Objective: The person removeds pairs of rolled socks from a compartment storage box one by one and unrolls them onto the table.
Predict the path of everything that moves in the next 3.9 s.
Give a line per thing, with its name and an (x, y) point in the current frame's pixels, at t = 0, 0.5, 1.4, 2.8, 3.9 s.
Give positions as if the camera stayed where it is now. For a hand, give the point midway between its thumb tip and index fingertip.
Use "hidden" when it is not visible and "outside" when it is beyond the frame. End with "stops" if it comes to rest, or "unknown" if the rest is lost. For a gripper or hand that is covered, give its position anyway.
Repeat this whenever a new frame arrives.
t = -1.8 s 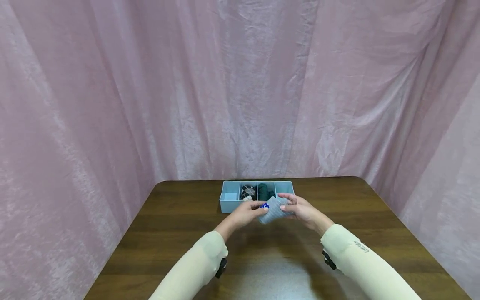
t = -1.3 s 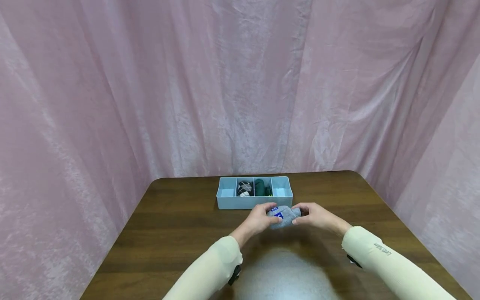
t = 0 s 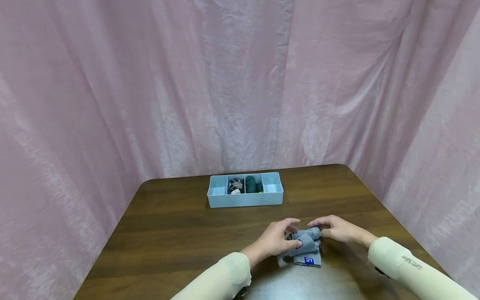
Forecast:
left hand: (298, 231) (292, 236) (296, 255) (294, 259) (295, 260)
right hand: (310, 229) (304, 228) (302, 225) (298, 220) (298, 214)

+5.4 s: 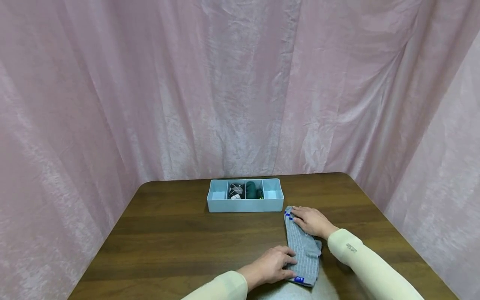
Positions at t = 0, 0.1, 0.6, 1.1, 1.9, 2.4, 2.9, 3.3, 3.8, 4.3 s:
gray sock with blue label: (303, 248) (303, 248) (304, 246) (301, 240) (303, 241) (301, 239) (304, 238) (305, 237) (308, 239) (310, 241)
right hand: (290, 214) (290, 215) (305, 217) (322, 225) (317, 229) (321, 233) (325, 240) (325, 235) (322, 243) (325, 251)

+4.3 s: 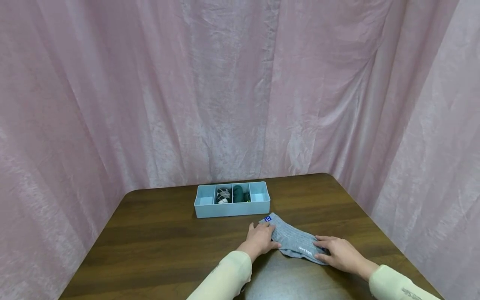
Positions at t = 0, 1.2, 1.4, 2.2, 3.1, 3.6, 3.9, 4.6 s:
right hand: (310, 249) (294, 255) (293, 254) (295, 228) (294, 230) (302, 232) (308, 233) unknown

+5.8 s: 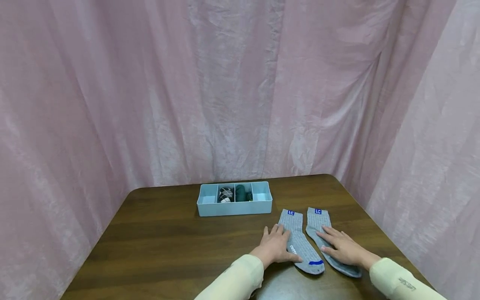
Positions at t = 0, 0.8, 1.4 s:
gray sock with blue label: (324, 237) (333, 251) (333, 251)
left hand: (293, 243) (262, 224) (227, 203)
right hand: (315, 240) (297, 219) (280, 207)

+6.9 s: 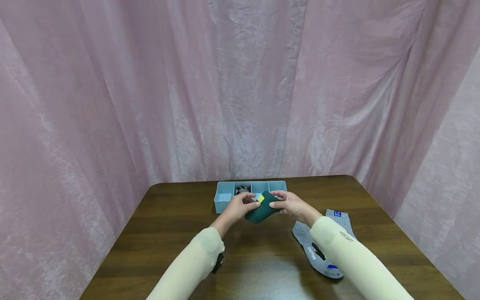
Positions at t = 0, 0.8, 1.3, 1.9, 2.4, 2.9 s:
dark green pair of socks: hidden (273, 232) (278, 249) (275, 258) stops

